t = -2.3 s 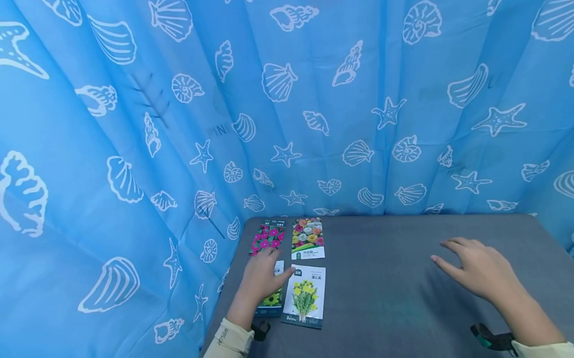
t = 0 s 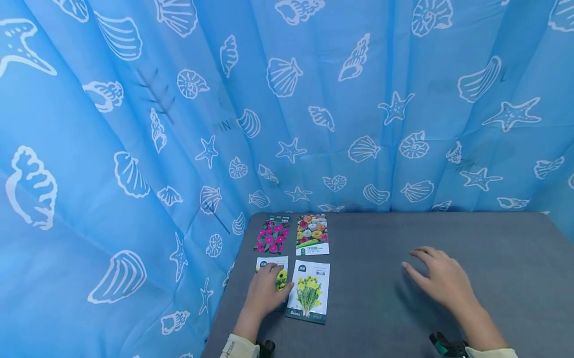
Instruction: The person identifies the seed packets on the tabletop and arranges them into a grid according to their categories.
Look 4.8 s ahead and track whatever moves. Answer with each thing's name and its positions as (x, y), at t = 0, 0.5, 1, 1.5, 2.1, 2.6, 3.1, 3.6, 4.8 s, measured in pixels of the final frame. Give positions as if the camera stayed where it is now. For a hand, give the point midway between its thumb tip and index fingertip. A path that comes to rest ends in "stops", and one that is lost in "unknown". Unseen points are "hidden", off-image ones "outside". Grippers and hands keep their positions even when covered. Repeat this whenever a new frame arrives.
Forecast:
right hand: (411, 261) (407, 265) (402, 267) (396, 270) (393, 271) (383, 274) (376, 274) (358, 280) (318, 284)

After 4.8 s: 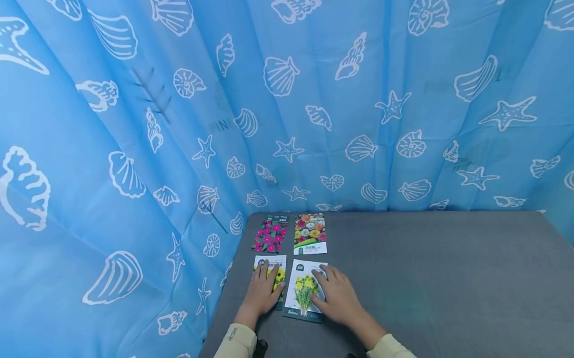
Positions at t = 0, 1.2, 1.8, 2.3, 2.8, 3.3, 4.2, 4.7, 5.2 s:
white dandelion seed packet: (306, 289) (306, 289) (306, 289) (306, 289) (306, 289) (309, 289) (317, 289) (320, 290) (323, 290)
right hand: (316, 283) (296, 283) (297, 283) (297, 284) (296, 284) (299, 285) (306, 287) unknown

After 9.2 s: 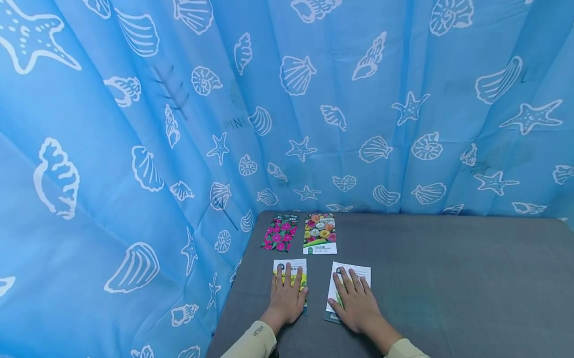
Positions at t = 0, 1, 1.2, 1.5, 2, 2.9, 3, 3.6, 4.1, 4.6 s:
white dandelion seed packet: hidden hidden hidden (357, 293) (359, 293) hidden hidden (367, 295) (370, 296) (373, 296)

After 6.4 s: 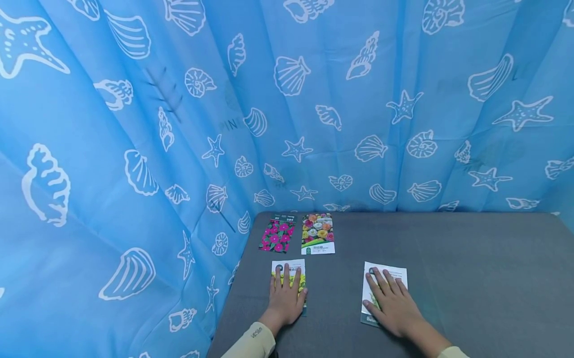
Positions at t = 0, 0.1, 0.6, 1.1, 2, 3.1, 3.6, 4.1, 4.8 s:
white dandelion seed packet: (386, 293) (387, 293) (390, 295) (395, 296) (404, 297) (419, 299) stops
right hand: (370, 289) (370, 289) (374, 290) (378, 291) (388, 293) (402, 294) stops

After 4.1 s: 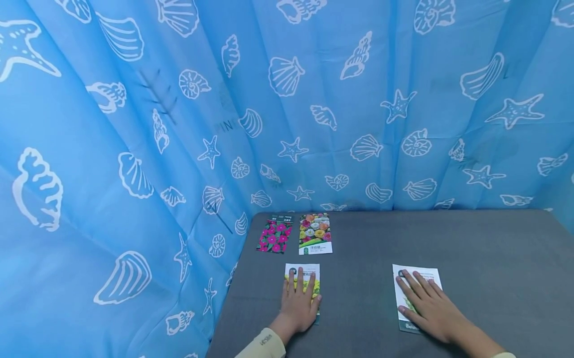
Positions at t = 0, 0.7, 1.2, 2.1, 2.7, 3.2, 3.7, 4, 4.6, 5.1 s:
yellow sunflower seed packet: hidden hidden (312, 294) hidden hidden hidden (336, 294) (338, 293) stops

